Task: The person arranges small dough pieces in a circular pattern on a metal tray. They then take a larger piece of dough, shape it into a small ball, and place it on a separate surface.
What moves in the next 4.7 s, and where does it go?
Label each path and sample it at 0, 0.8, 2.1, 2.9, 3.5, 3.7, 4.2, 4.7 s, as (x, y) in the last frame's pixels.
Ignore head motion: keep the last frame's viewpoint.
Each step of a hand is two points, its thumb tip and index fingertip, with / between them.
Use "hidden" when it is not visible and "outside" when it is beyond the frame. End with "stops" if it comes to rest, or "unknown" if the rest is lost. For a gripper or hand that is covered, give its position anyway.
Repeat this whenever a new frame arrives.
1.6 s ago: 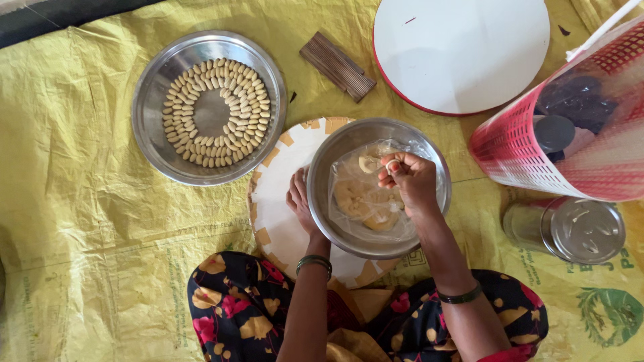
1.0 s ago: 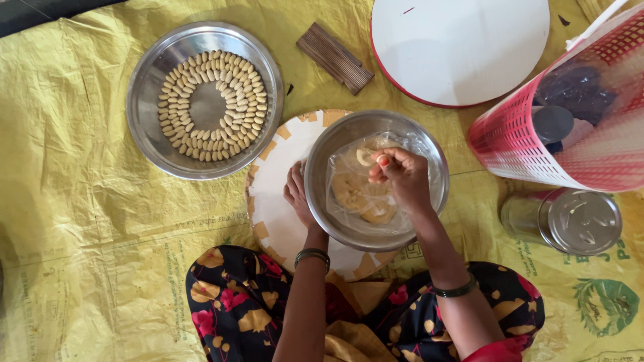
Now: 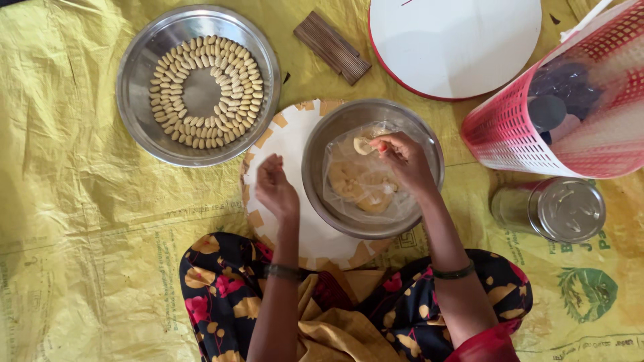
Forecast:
steel bowl with plastic-wrapped dough: (372, 169) (372, 169) (372, 169) (375, 165) (335, 124) stops
flattened lump of dough: (362, 146) (366, 154) hidden (314, 111) stops
small dough ball: (381, 148) hidden (395, 137) (387, 137) (384, 141) (384, 144) (396, 141) (415, 152)
left hand: (281, 163)/(281, 156) (370, 152)/(373, 159) (357, 146)/(362, 143) (316, 148)/(311, 140) (280, 141)/(266, 130) (278, 145)/(264, 135) (311, 136)/(297, 119) (375, 219)/(383, 201)
right hand: (377, 150)/(372, 142) (375, 158)/(370, 145) (393, 137)/(388, 132) (396, 135)/(383, 130) (397, 138)/(381, 137) (386, 142)/(378, 137) (401, 137)/(390, 136) (414, 146)/(410, 156)

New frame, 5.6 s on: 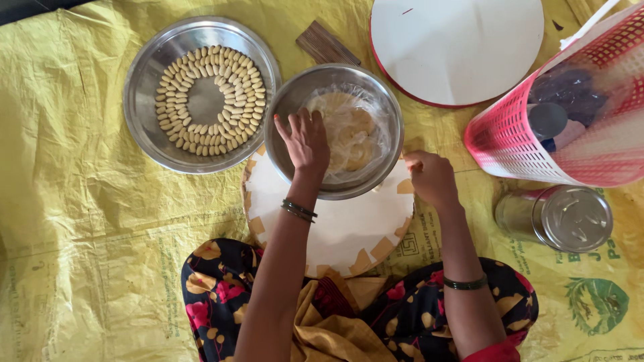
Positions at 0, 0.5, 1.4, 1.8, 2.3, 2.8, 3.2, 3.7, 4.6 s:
flattened lump of dough: (334, 134) (346, 144) (377, 163) (381, 162) (374, 163) (380, 160) (376, 162) (389, 155) (389, 167)
small dough ball: (392, 177) (378, 190) hidden hidden hidden hidden hidden hidden hidden
left hand: (315, 136)/(312, 120) (348, 143)/(349, 136) (385, 160)/(383, 157) (384, 154)/(384, 154) (383, 162)/(379, 155) (384, 157)/(385, 152) (383, 147)/(378, 162) (391, 161)/(389, 145) (399, 167)/(401, 151)
right hand: (417, 166)/(406, 159) (406, 148)/(401, 136) (397, 159)/(393, 156) (392, 159)/(388, 147) (394, 158)/(390, 151) (399, 146)/(394, 150) (399, 152)/(395, 151) (399, 159)/(400, 148) (403, 163)/(403, 157)

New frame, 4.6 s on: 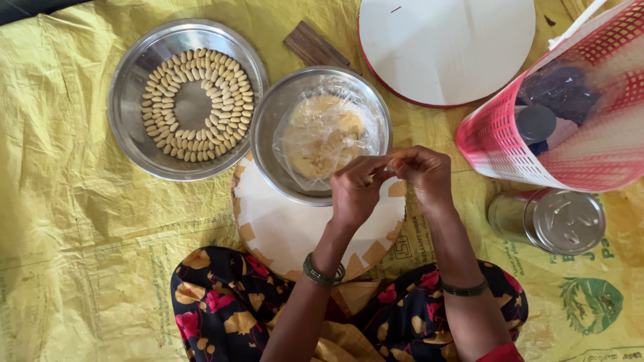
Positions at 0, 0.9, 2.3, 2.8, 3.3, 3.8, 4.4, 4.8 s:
flattened lump of dough: (380, 171) (363, 170) (368, 171) (371, 171) hidden hidden hidden hidden
small dough ball: hidden hidden hidden hidden (392, 155) (391, 157) (402, 159) (404, 184)
left hand: (390, 171)/(392, 155) (385, 158)/(380, 152) (378, 162)/(379, 169) (377, 163)/(380, 169) (332, 140)/(332, 139) (327, 145)/(329, 142) (344, 166)/(345, 164) (347, 169)/(349, 163)
right hand: (395, 166)/(395, 159) (390, 163)/(392, 156) (386, 162)/(381, 154) (388, 155)/(389, 160) (395, 149)/(389, 148) (390, 156)/(384, 148) (411, 157)/(396, 154) (407, 181)/(402, 179)

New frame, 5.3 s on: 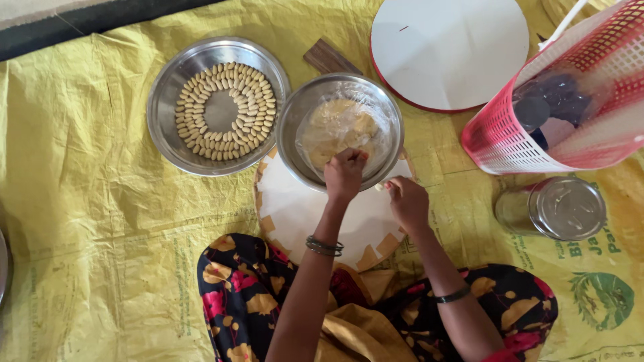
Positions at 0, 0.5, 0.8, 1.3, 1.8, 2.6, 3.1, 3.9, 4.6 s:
small dough piece: hidden (376, 157) (394, 162) (396, 154) (400, 156) (403, 163) (397, 163) (401, 163) (414, 148)
left hand: (364, 156)/(363, 154) (373, 163)/(376, 153) (389, 161)/(393, 151) (393, 162)/(400, 142) (396, 162)/(401, 146) (402, 159)/(401, 155) (395, 157)/(393, 153) (398, 163)/(391, 152) (391, 169)/(400, 178)
right hand: (391, 186)/(390, 186) (399, 164)/(401, 158) (402, 157)/(401, 151) (407, 155)/(400, 148) (408, 157)/(405, 148) (414, 159)/(410, 151) (405, 162)/(402, 144) (414, 150)/(404, 160) (428, 151)/(414, 146)

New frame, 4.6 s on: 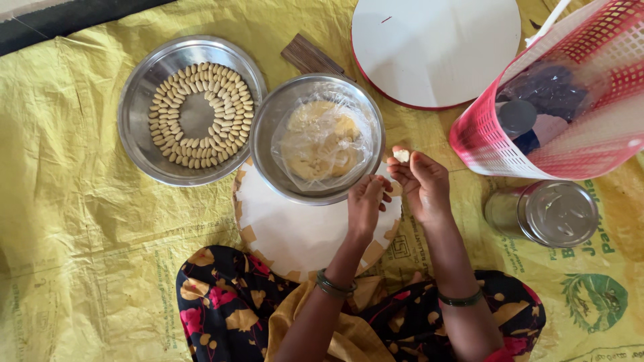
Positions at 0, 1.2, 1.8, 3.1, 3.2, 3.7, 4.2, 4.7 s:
pink and white plastic basket: (548, 97) (548, 97) (548, 97) (608, 104) (622, 99) outside outside outside
small dough piece: (401, 156) (405, 167) (402, 169) hidden hidden hidden hidden hidden
left hand: (378, 178)/(388, 187) (369, 193)/(366, 205) (368, 191)/(365, 204) (571, 54)/(523, 1) (601, 68)/(579, 4) (529, 128)/(519, 116) (410, 219)/(406, 219) (376, 224)/(372, 226)
right hand: (416, 160)/(401, 153) (407, 165)/(402, 162) (402, 161)/(395, 165) outside outside outside outside outside

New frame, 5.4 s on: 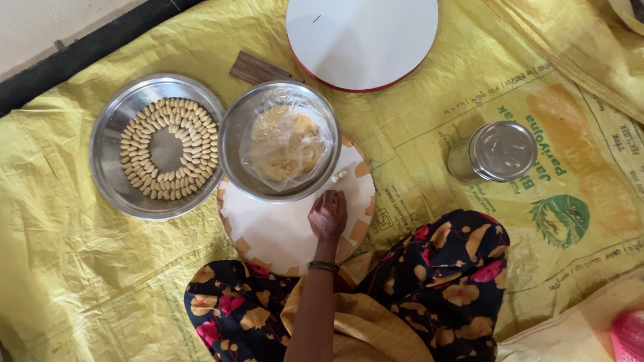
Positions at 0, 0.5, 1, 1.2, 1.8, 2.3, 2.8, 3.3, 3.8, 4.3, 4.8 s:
small dough piece: hidden hidden (355, 166) (364, 160) (358, 159) (352, 157) (361, 152) (355, 149) (361, 151) (362, 149) (361, 145)
left hand: (340, 191)/(337, 198) (337, 188)/(333, 196) (335, 185)/(331, 193) (333, 183)/(330, 190) stops
right hand: (594, 215)/(586, 212) (538, 204)/(524, 193) (357, 163)/(352, 160) (360, 154)/(358, 156) (354, 154)/(351, 154) (350, 154)/(346, 151) (351, 151)/(349, 153) (357, 145)/(349, 147) (357, 149)/(354, 150) (360, 149)/(355, 145) (357, 143)/(355, 146)

